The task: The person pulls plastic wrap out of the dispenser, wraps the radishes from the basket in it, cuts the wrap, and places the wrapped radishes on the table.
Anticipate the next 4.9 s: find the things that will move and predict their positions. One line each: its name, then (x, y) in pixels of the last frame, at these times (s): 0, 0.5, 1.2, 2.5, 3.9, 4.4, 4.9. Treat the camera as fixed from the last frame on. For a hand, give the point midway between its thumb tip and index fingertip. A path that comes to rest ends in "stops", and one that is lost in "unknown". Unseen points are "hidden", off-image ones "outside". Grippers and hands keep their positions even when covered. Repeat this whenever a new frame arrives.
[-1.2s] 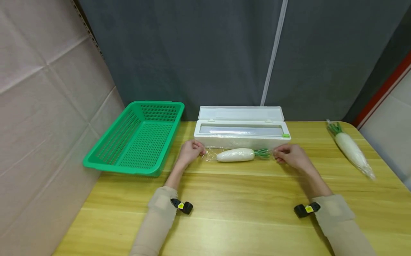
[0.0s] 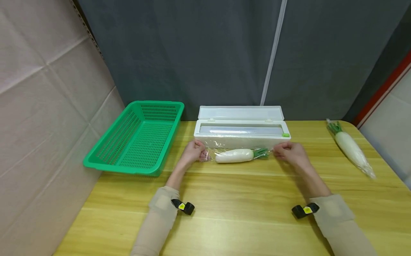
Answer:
left hand: (204, 147) (203, 148) (202, 149) (216, 139) (270, 135) (282, 133) (288, 134)
right hand: (276, 148) (274, 149) (275, 149) (291, 133) (281, 135) stops

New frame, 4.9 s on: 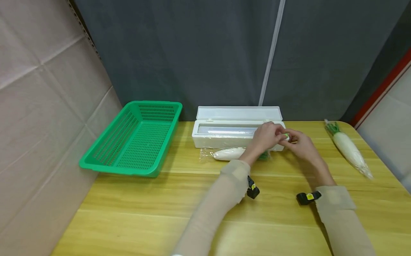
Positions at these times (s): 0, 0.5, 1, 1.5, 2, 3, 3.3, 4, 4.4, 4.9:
small green slide cutter: (284, 135) (284, 136) (283, 135) (282, 135) (279, 135) (254, 135) (247, 134) (238, 134) (237, 134) (223, 134)
left hand: (286, 135) (284, 135) (282, 135) (280, 135) (275, 135) (252, 134) (245, 134) (237, 134) (236, 133) (222, 133)

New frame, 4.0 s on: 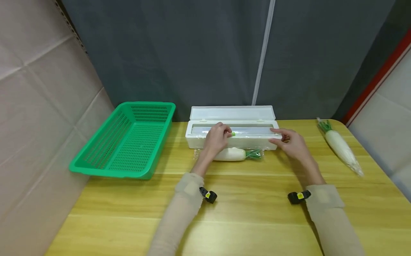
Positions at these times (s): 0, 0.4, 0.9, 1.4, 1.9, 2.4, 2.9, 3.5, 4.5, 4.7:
small green slide cutter: (232, 134) (231, 134) (217, 134) (210, 134) (205, 133) (197, 134) (194, 133) (190, 133) stops
left hand: (231, 133) (230, 133) (216, 133) (209, 133) (203, 133) (194, 133) (192, 133) (186, 133) (188, 132) (189, 132)

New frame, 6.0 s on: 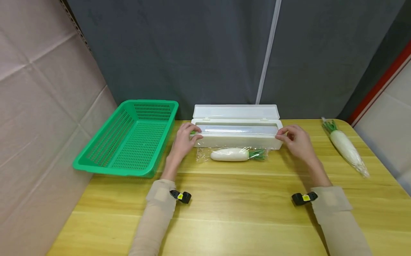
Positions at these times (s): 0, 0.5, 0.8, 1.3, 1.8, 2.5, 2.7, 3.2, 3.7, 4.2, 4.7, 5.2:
left hand: (201, 135) (200, 136) (202, 138) (201, 146) (200, 152) (200, 158) (200, 160) (200, 160) (202, 158) (207, 153) (208, 160) (206, 156)
right hand: (279, 136) (280, 136) (280, 137) (280, 140) (280, 149) (277, 157) (276, 158) (276, 157) (278, 156) (267, 151) (263, 157) (265, 156)

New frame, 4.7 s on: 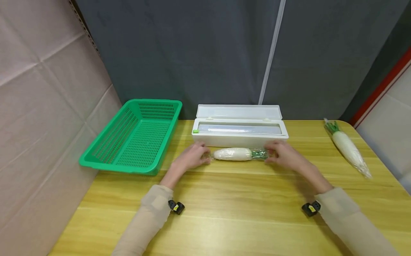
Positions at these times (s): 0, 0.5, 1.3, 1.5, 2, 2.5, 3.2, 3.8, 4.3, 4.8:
white radish with green leaves: (238, 154) (239, 154) (241, 144) (243, 143) (246, 140) (245, 140) (243, 141) (243, 137) (241, 140) (241, 144)
clear plastic wrap sheet: (238, 154) (239, 154) (241, 144) (243, 143) (246, 140) (245, 140) (243, 141) (243, 137) (241, 140) (241, 144)
left hand: (210, 159) (208, 155) (206, 148) (207, 148) (210, 141) (209, 140) (207, 141) (211, 139) (225, 147) (228, 159)
right hand: (265, 156) (267, 156) (276, 143) (279, 139) (284, 138) (283, 139) (281, 139) (281, 131) (276, 129) (273, 124)

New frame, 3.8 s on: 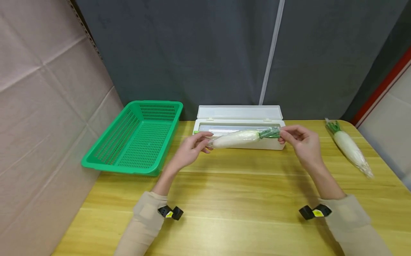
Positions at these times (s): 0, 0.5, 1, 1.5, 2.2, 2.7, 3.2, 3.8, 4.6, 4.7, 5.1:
white radish with green leaves: (243, 137) (241, 141) (241, 144) (239, 134) (247, 129) (249, 130) (256, 128) (273, 129) (297, 133) (299, 134) (305, 140)
clear plastic wrap sheet: (243, 137) (241, 141) (241, 144) (239, 134) (247, 129) (249, 130) (256, 128) (273, 129) (297, 133) (299, 134) (305, 140)
left hand: (211, 139) (225, 147) (228, 160) (230, 152) (239, 146) (243, 147) (238, 145) (221, 142) (207, 141) (205, 141) (200, 141)
right hand: (281, 131) (277, 129) (273, 124) (269, 124) (248, 136) (249, 135) (256, 132) (275, 126) (300, 128) (302, 129) (308, 133)

